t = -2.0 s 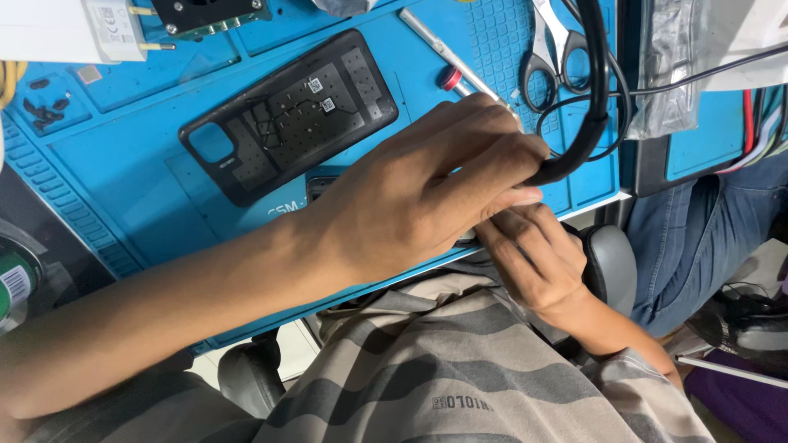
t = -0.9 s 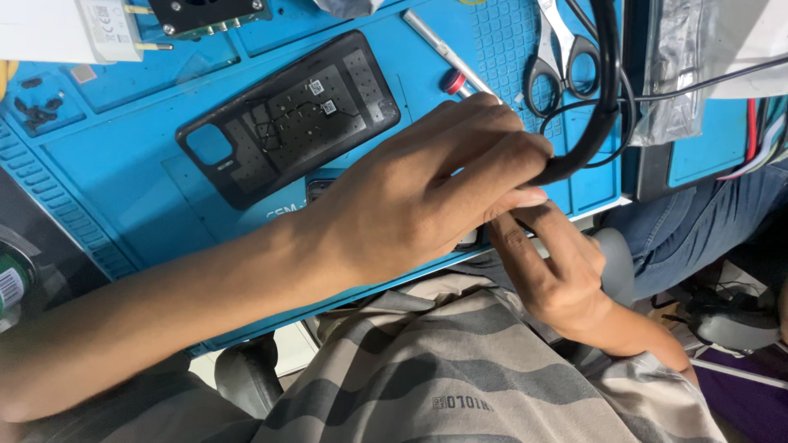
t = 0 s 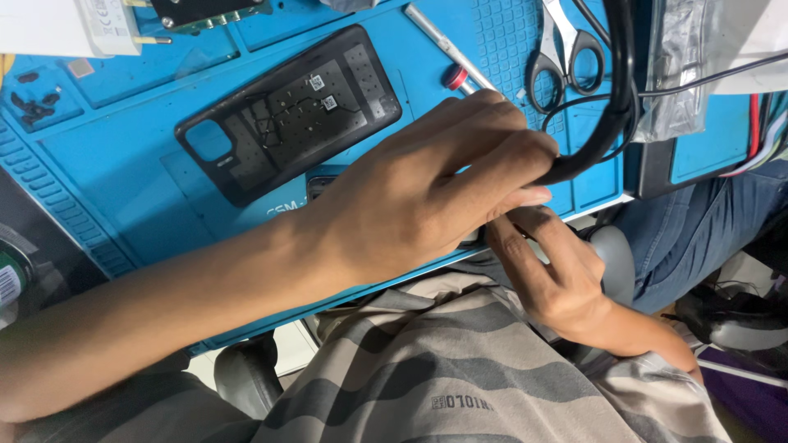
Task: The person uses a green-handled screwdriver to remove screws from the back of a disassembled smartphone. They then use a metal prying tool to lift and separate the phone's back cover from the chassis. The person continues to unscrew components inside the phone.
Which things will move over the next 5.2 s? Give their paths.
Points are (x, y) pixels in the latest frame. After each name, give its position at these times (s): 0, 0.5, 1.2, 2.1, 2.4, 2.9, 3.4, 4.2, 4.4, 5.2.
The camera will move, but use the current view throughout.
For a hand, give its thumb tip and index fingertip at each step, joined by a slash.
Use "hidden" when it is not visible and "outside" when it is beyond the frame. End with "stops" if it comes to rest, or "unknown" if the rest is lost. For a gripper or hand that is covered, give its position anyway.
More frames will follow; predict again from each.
black corded soldering iron: (550, 171) (550, 170) (551, 169) (547, 164) (546, 164) (547, 167) (568, 169) (563, 167) (564, 171) (571, 173)
left hand: (541, 209)/(540, 164) (540, 208)/(541, 161) (539, 201)/(542, 160) (557, 204)/(554, 158) (563, 200)/(556, 159) (562, 204)/(555, 160) (566, 200)/(579, 159) (560, 196)/(570, 162) (557, 201)/(568, 164) (519, 187)/(559, 158)
right hand: (494, 227)/(494, 210) (499, 233)/(488, 208) (475, 227)/(484, 219) (456, 219)/(487, 212) (454, 218)/(482, 208) (458, 215)/(490, 208) (462, 223)/(479, 212) (456, 228)/(474, 212) (462, 229)/(473, 209) (465, 216)/(476, 210)

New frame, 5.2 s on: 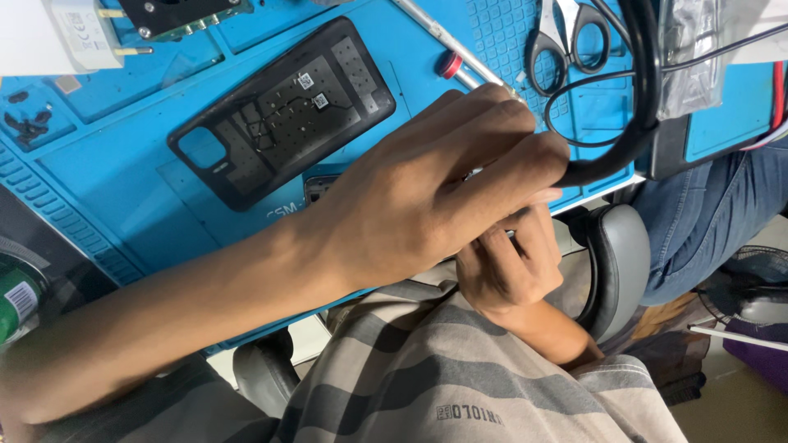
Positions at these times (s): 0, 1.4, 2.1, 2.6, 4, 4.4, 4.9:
black corded soldering iron: (568, 174) (565, 169) (561, 175) (566, 180) (555, 159) (558, 155) (563, 159)
left hand: (514, 187)/(551, 160) (532, 195)/(547, 167) (547, 210)/(539, 174) (525, 199)/(550, 168) (529, 198)/(533, 155) (528, 194)/(531, 150) (533, 195)/(541, 152)
right hand: (464, 212)/(474, 207) (461, 222)/(475, 211) (503, 222)/(494, 205) (496, 224)/(493, 209) (496, 225)/(493, 214) (493, 218)/(491, 213) (490, 220)/(491, 221)

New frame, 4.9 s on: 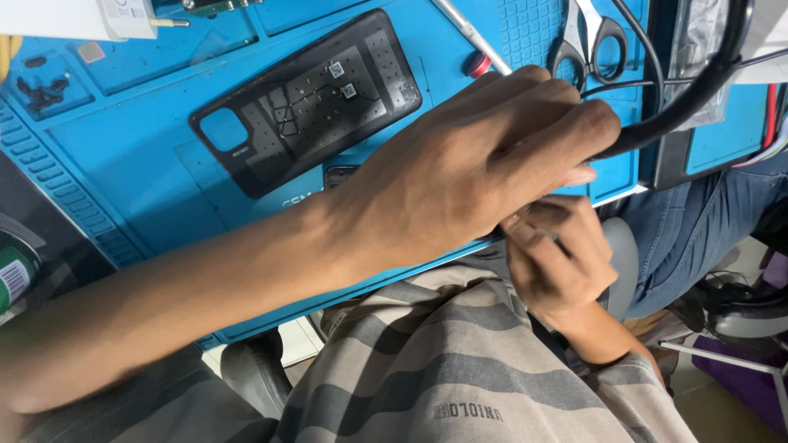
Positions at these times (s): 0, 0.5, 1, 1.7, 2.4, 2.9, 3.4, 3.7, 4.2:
right hand: (507, 214)/(512, 214) (513, 199)/(531, 208) (494, 227)/(497, 219) (516, 194)/(532, 198) (504, 218)/(503, 209) (512, 199)/(530, 204) (515, 204)/(521, 206) (512, 215)/(508, 203) (498, 224)/(496, 213)

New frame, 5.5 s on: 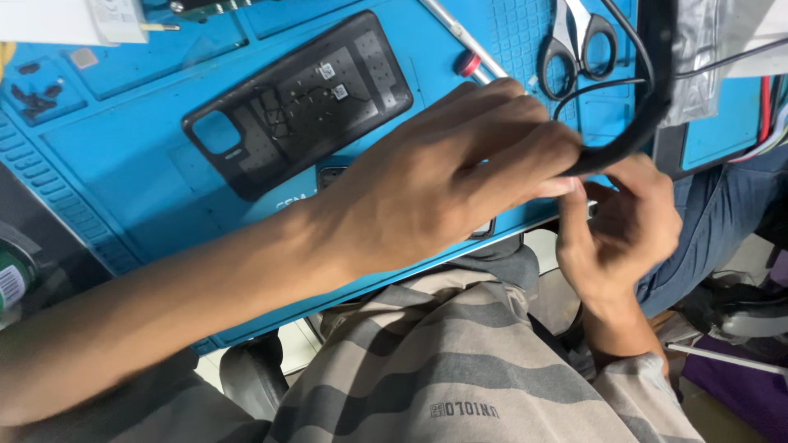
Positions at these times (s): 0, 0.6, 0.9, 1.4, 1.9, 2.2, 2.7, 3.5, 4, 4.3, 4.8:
black corded soldering iron: (577, 162) (560, 181) (559, 190) (557, 192) (559, 196) (557, 197) (565, 210) (572, 217) (577, 243) (563, 226) (538, 196)
left hand: (564, 206)/(574, 154) (548, 210)/(569, 172) (535, 212)/(578, 168) (535, 215)/(558, 191) (535, 217)/(532, 201) (530, 216)/(544, 200) (528, 215)/(572, 206) (528, 229)/(547, 214) (542, 246)/(553, 232) (564, 235)/(577, 223) (558, 189)/(577, 188)
right hand: (575, 182)/(601, 168) (547, 191)/(545, 158) (540, 176)/(521, 149) (493, 204)/(489, 162) (501, 189)/(518, 162) (506, 179)/(514, 163) (524, 179)/(520, 171) (520, 190)/(477, 156) (520, 215)/(502, 194) (615, 193)/(606, 148) (781, 298)/(770, 259)

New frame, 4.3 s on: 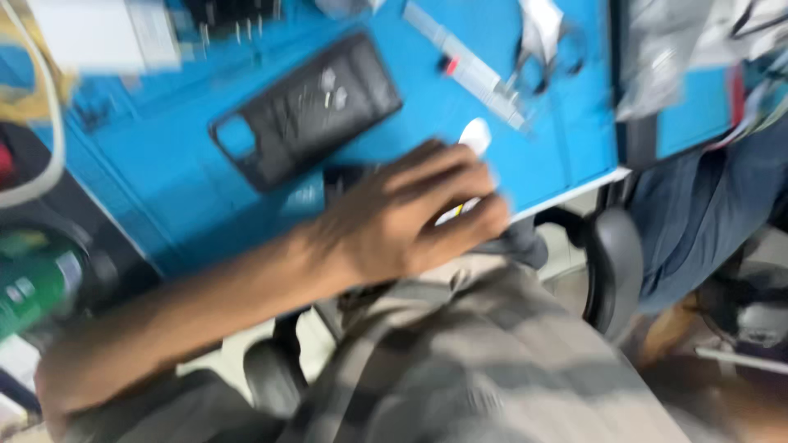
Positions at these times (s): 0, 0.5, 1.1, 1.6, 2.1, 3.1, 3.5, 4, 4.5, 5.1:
black corded soldering iron: (496, 212) (476, 189) (462, 165) (461, 168) (462, 165) (492, 175) (498, 179) (496, 172) (505, 188) (518, 202)
left hand: (505, 224)/(510, 211) (499, 187)/(504, 181) (485, 180)/(472, 167) (485, 185)/(476, 172) (485, 186)/(468, 175) (494, 195)/(481, 177) (496, 203)/(491, 185) (496, 203)/(491, 187) (489, 206)/(504, 177) (485, 213)/(511, 185)
right hand: (563, 197)/(552, 159) (743, 296)/(728, 259) (679, 312)/(661, 281) (682, 312)/(668, 279) (680, 306)/(643, 268) (556, 279)/(555, 277) (464, 249)/(519, 213) (483, 252)/(510, 237) (494, 154)/(483, 130) (494, 145)/(483, 118)

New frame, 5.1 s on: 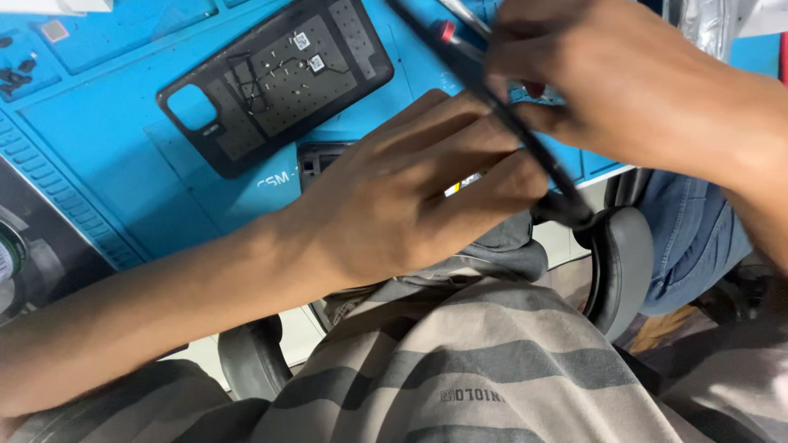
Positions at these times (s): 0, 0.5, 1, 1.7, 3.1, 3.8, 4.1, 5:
black corded soldering iron: (554, 207) (577, 165) (581, 165) (583, 172) (575, 166) (566, 163) (568, 161) (568, 156)
left hand: (507, 213)/(548, 189) (508, 171)/(540, 151) (517, 173)/(546, 147) (509, 195)/(540, 161) (514, 165)/(530, 151) (511, 169)/(530, 146) (507, 171)/(528, 146) (509, 168)/(522, 143)
right hand: (516, 116)/(504, 81) (507, 198)/(520, 200) (479, 201)/(490, 187) (465, 213)/(477, 201) (497, 195)/(500, 187) (487, 189)/(501, 179) (479, 210)/(483, 194) (490, 195)/(494, 178)

